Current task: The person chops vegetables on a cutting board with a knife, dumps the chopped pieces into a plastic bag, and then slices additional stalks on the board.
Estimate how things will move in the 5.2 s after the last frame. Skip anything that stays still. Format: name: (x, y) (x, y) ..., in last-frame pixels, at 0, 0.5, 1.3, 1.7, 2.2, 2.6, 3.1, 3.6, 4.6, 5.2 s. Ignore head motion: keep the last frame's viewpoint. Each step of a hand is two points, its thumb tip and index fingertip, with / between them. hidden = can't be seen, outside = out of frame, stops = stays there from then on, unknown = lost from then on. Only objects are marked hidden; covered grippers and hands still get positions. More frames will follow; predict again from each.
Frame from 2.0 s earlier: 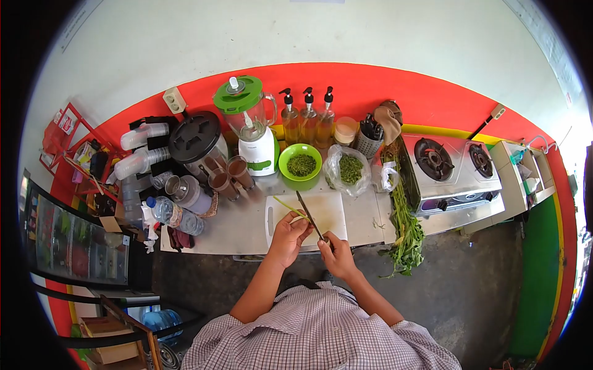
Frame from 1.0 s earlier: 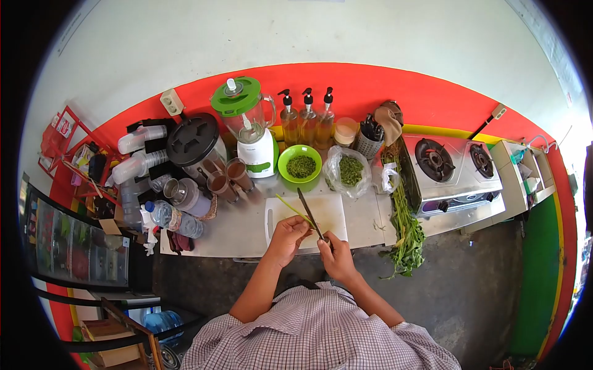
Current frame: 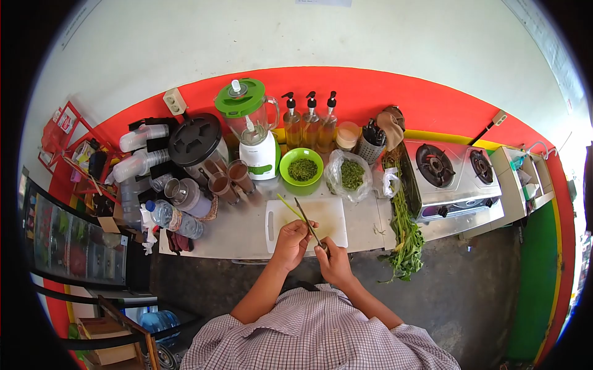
kitchen knife: (310, 227) (309, 226) (308, 226) (309, 231) (308, 230) (308, 236) (307, 235) (308, 237) (300, 235) (319, 232)
thin green vegetable stalk: (294, 210) (292, 212) (295, 210) (294, 211) (297, 219) (296, 221) (303, 233) (309, 241) (307, 236) (283, 240)
left hand: (305, 226)/(307, 229) (301, 224)/(305, 224) (301, 223)/(304, 221) (294, 216)/(298, 215) (297, 222)/(303, 221) (290, 219)/(294, 220) (294, 224)/(298, 224) (296, 228)/(300, 229) (291, 226)/(297, 224) (278, 231)/(278, 233)
right hand: (316, 248)/(320, 248) (316, 248)/(320, 249) (315, 249)/(320, 251) (316, 252)/(321, 253) (315, 253)/(321, 255) (314, 257)/(320, 258) (316, 258)/(321, 260) (315, 261)/(321, 263) (311, 257)/(317, 263) (327, 250)/(333, 259)

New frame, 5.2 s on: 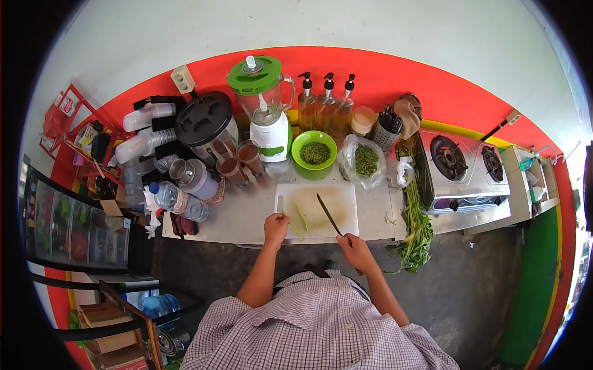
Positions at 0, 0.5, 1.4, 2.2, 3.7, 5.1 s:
kitchen knife: (332, 219) (339, 205) (322, 207) (311, 223) stops
thin green vegetable stalk: (293, 226) (289, 221) hidden hidden hidden (286, 207)
thin green vegetable stalk: (301, 217) (301, 217) (296, 198) (291, 195) (291, 205) (294, 208)
left hand: (288, 215)/(288, 218) (288, 208)/(282, 209) (295, 201)/(297, 200) (294, 201)/(297, 197) (304, 214)/(306, 203) (296, 213)/(301, 212)
right hand: (339, 238)/(345, 248) (343, 221)/(346, 232) (328, 226)/(333, 231) (317, 241)/(324, 236) (325, 244)/(330, 240) (322, 246)/(326, 244)

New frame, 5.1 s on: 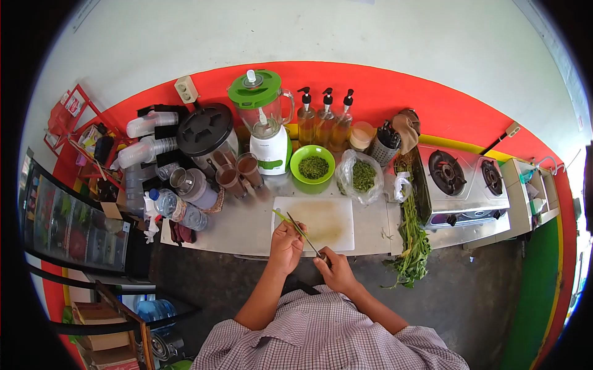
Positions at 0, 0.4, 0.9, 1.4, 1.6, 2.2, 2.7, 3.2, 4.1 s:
thin green vegetable stalk: (288, 221) (298, 230) (300, 227) (309, 237) (306, 237) (303, 240) (298, 236) (307, 238) (302, 233)
left hand: (290, 226)/(296, 225) (299, 232)/(303, 232) (295, 225)/(299, 223) (305, 233)/(308, 226) (297, 230)/(302, 224) (295, 230)/(299, 226) (292, 233)/(297, 229) (287, 227)/(293, 228) (295, 228)/(302, 229)

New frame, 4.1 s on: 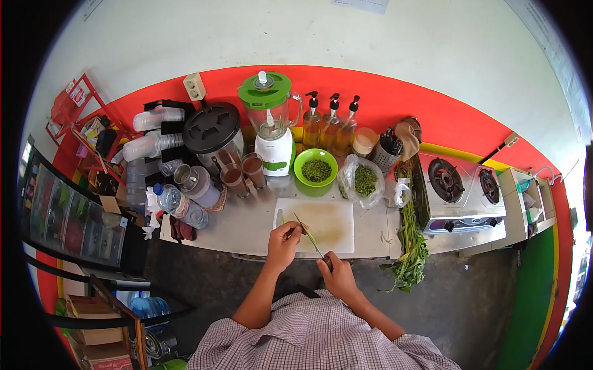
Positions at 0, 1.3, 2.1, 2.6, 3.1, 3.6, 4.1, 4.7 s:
kitchen knife: (312, 240) (298, 219) (305, 219) (327, 240) stops
thin green vegetable stalk: (307, 233) (297, 236) (308, 234) (309, 228) (323, 234) stops
left hand: (300, 228)/(307, 229) (295, 235)/(298, 238) (287, 236)/(287, 233) (308, 234)/(310, 226) (323, 235)/(325, 232) stops
right hand: (320, 261)/(325, 263) (300, 243)/(307, 243) (311, 240)/(317, 232) (328, 262)/(336, 257) (332, 259)/(341, 258) (331, 263)/(341, 262) (335, 264)/(341, 257) (333, 268)/(340, 258)

